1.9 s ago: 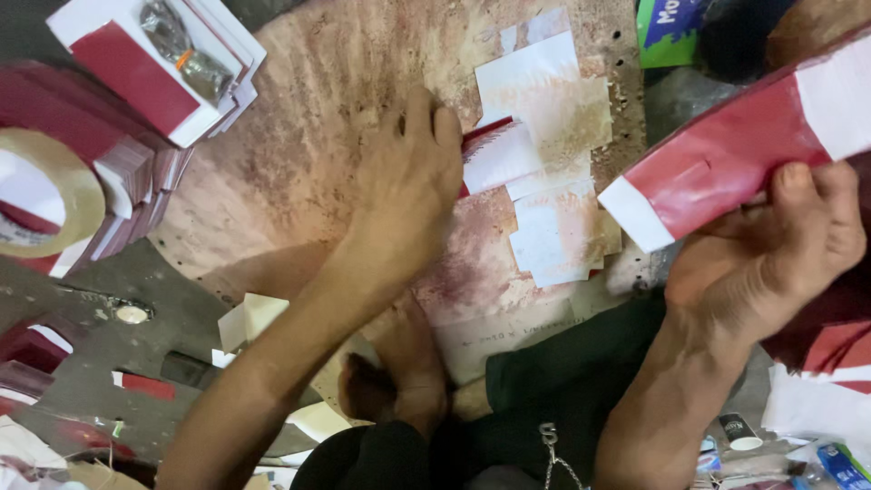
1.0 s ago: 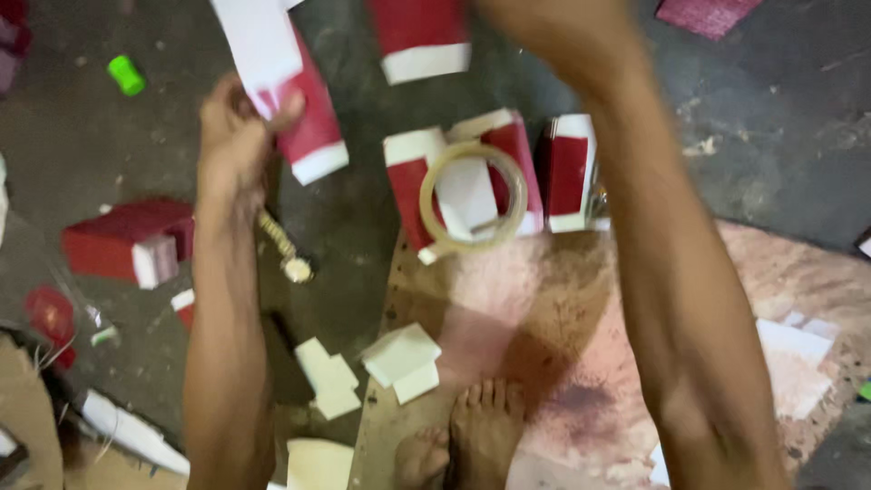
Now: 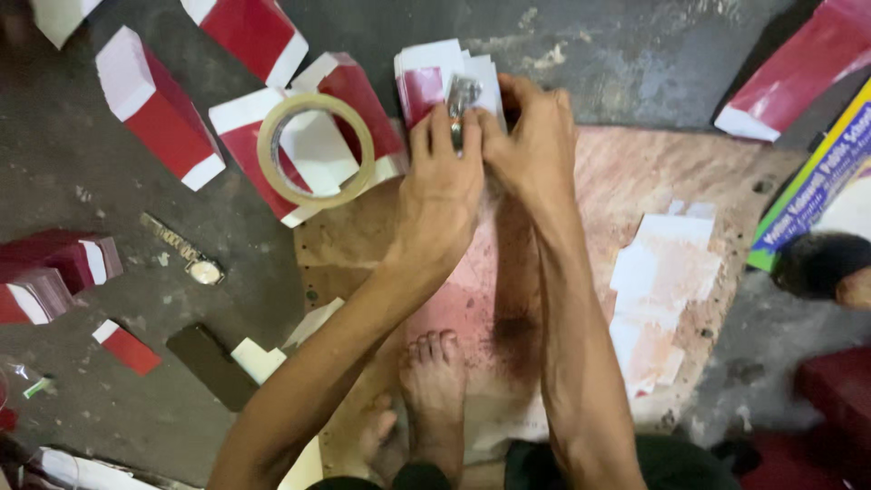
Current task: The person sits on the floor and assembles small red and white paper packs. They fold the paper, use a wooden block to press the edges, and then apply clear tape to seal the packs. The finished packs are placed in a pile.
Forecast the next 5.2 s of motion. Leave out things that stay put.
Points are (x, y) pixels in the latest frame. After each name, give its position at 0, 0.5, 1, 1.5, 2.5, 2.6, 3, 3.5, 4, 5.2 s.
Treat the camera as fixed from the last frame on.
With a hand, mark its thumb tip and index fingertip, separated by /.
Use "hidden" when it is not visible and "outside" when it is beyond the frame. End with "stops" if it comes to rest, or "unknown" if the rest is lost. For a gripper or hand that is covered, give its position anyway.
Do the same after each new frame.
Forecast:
stack of flat red and white paper blanks: (441, 84) (477, 270) (501, 332) (493, 310) (498, 346) (502, 341) (499, 334) (520, 335) (548, 322) (550, 312)
small metal weight with orange band: (461, 106) (388, 149) hidden hidden hidden hidden hidden hidden hidden hidden
left hand: (462, 164)/(472, 103) (468, 272)/(463, 227) (479, 343)/(486, 315) (474, 321)/(476, 299) (494, 362)/(494, 338) (489, 370)/(490, 345) (497, 364)/(487, 324) (494, 358)/(469, 326) (528, 342)/(528, 308) (492, 367)/(532, 345)
right hand: (486, 109)/(503, 77) (511, 288)/(495, 262) (498, 327)/(546, 293) (495, 316)/(521, 299) (533, 369)/(529, 356) (535, 363)/(529, 352) (521, 353)/(532, 350) (529, 362)/(535, 355) (543, 344)/(605, 341) (554, 329)/(616, 311)

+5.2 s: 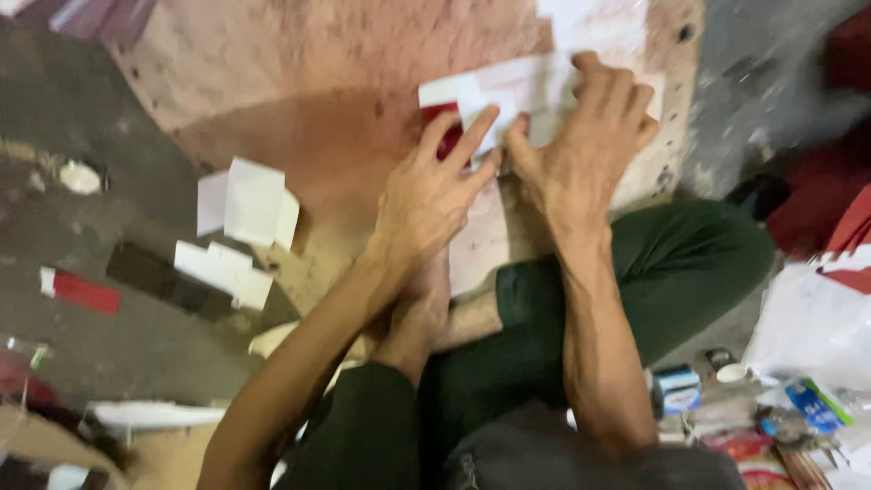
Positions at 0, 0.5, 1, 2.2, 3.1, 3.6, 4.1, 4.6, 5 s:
stack of flat red and white paper blanks: (501, 106) (492, 133) (501, 117) (487, 131) (485, 95) (491, 120) (486, 136) (490, 127) (502, 118)
round wooden pressing block with black end: hidden hidden hidden outside (468, 113) (537, 66) (620, 83) (610, 107) (602, 126)
left hand: (456, 203)/(491, 156) (481, 186)/(487, 150) (481, 172)/(504, 123) (464, 181)/(476, 140) (464, 172)/(452, 72) (468, 172)/(455, 82) (452, 165)/(499, 132) (463, 179)/(507, 140) (476, 172)/(456, 74)
right hand: (516, 130)/(580, 64) (519, 141)/(590, 83) (525, 134)/(601, 74) outside (509, 155)/(548, 103) (523, 114)/(563, 76) (570, 117)/(586, 74) outside (589, 151)/(623, 102)

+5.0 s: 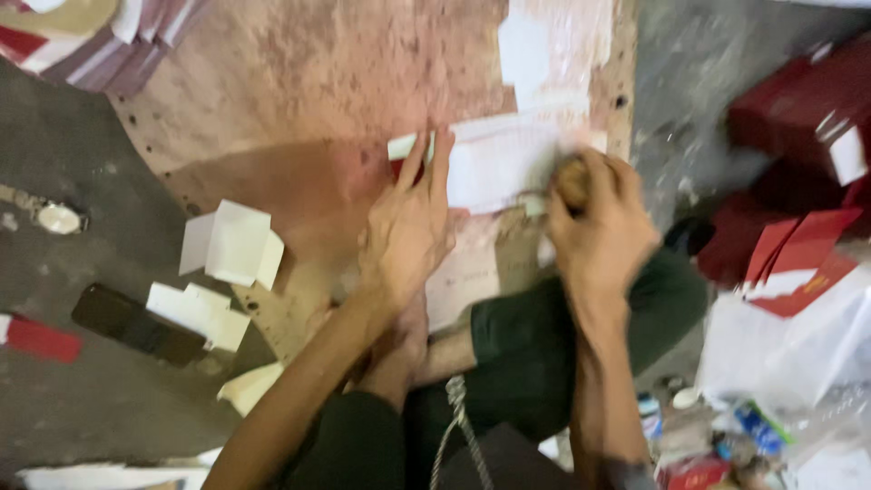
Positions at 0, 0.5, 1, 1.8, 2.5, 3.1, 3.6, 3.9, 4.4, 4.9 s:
stack of flat red and white paper blanks: (483, 163) (447, 178) (474, 186) (478, 155) (464, 159) (478, 158) (489, 182) (479, 177) (512, 191) (431, 174)
round wooden pressing block with black end: (574, 181) (462, 143) (548, 172) (552, 169) (519, 125) (496, 181) hidden hidden hidden hidden
single red and white paper pack: hidden hidden hidden hidden hidden hidden hidden hidden (553, 235) (542, 176)
left hand: (460, 210)/(443, 125) (441, 222)/(428, 140) (441, 211)/(481, 156) (452, 199)/(494, 161) (449, 225)/(489, 179) (454, 211)/(433, 122) (459, 203)/(458, 164) (440, 198)/(482, 135) (470, 190)/(498, 152) (406, 195)/(417, 139)
right hand: (560, 194)/(587, 154) (474, 170)/(511, 131) (528, 172)/(562, 141) (522, 175)/(557, 138) (521, 137)/(574, 97) (500, 198)/(545, 170) (646, 132)/(647, 92) (534, 219)/(527, 161) (517, 256)/(567, 218) (457, 265)/(493, 222)

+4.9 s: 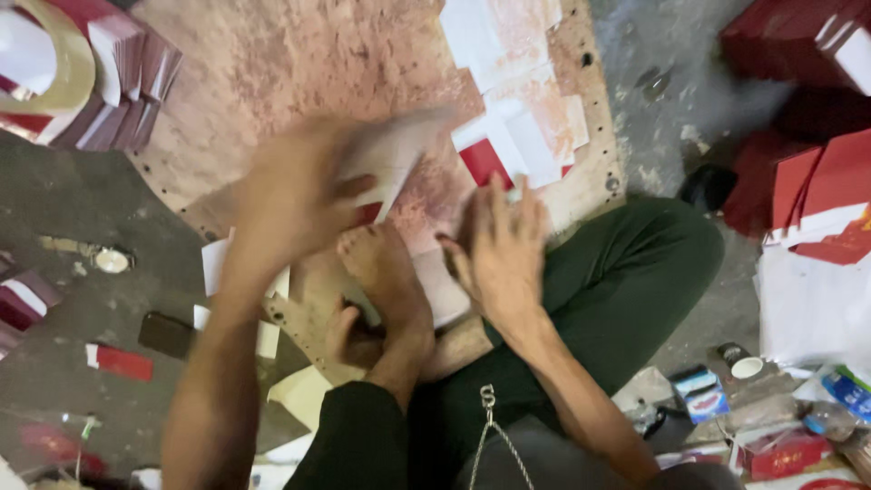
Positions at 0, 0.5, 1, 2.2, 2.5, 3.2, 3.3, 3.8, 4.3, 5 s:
stack of flat red and white paper blanks: (388, 163) (255, 203) (303, 206) (412, 199) (355, 209) (363, 218) (363, 200) (371, 196) (338, 192) (361, 199)
single red and white paper pack: (501, 147) (388, 155) (374, 166) (308, 170) (308, 170) (308, 170) (308, 170) (308, 170) hidden hidden
left hand: (368, 186)/(367, 132) (263, 222)/(252, 194) (304, 233)/(298, 208) (396, 262)/(375, 201) (348, 240)/(331, 210) (338, 227)/(327, 199) (333, 210)/(317, 180) (335, 211)/(316, 190) (317, 233)/(296, 189) (351, 225)/(347, 207)
right hand: (444, 250)/(471, 202) (425, 182)/(447, 140) (419, 187)/(407, 151) (435, 226)/(449, 203) (418, 234)/(414, 198) (417, 220)/(412, 197) (412, 197)/(409, 171) (406, 192)/(409, 155) (461, 191)/(473, 165) (418, 214)/(417, 200)

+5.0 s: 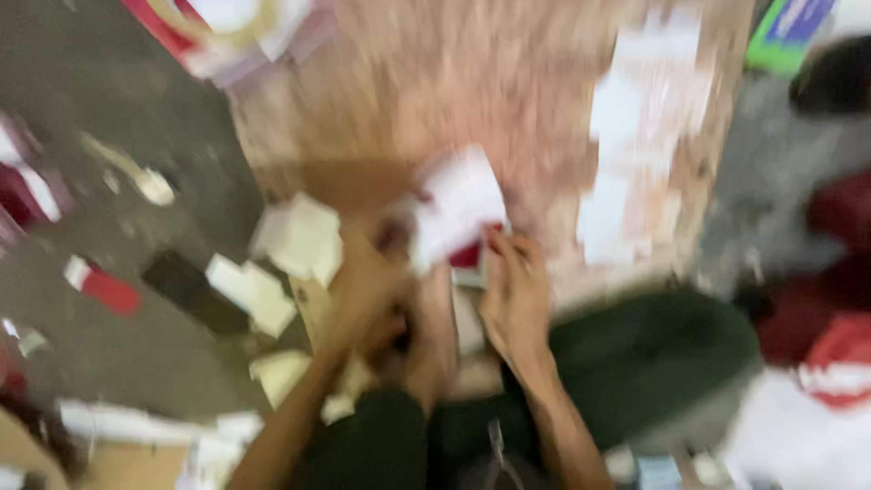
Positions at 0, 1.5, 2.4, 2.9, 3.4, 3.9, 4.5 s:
stack of flat red and white paper blanks: (449, 211) (458, 212) (461, 202) (458, 213) (457, 236) (472, 261) (440, 203)
right hand: (500, 246)/(499, 229) (514, 245)/(508, 225) (504, 237)/(494, 220) (518, 229)/(519, 208) (518, 242)/(516, 221) (507, 250)/(510, 221) (501, 265)/(497, 239)

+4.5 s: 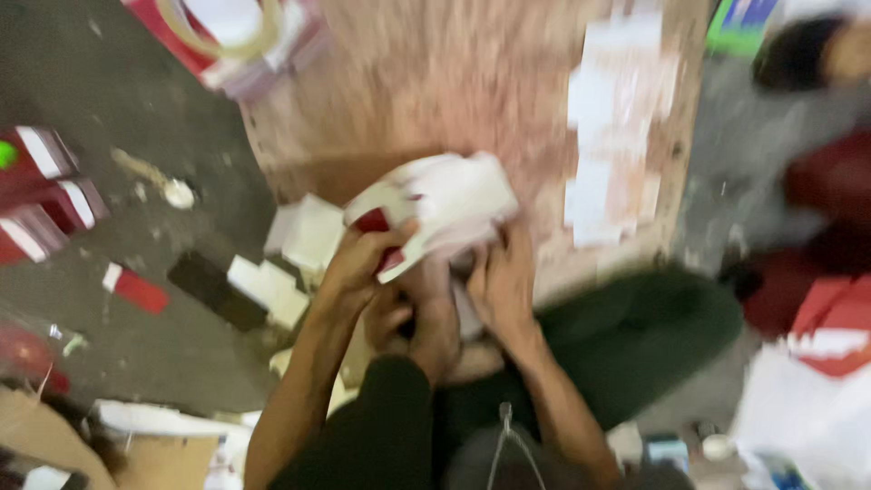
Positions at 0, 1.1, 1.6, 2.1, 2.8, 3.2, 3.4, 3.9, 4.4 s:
stack of flat red and white paper blanks: (429, 211) (412, 219) (441, 239) (438, 228) (439, 233) (405, 213) (409, 228) (377, 198) (450, 234)
single red and white paper pack: hidden hidden hidden hidden hidden (480, 174) (473, 187) (458, 218) hidden
left hand: (423, 241)/(419, 230) (402, 224)/(397, 195) (438, 260)/(408, 220) (429, 246)/(408, 209) (421, 234)/(407, 211) (387, 230)/(381, 204) (382, 242)/(375, 205) (362, 223)/(345, 188) (411, 239)/(401, 236)
right hand: (482, 258)/(478, 236) (476, 278)/(479, 254) (481, 250)/(484, 229) (481, 246)/(479, 231) (477, 235)/(476, 216) (473, 228)/(502, 200) (482, 226)/(508, 195) (463, 244)/(480, 212) (470, 248)/(473, 221)

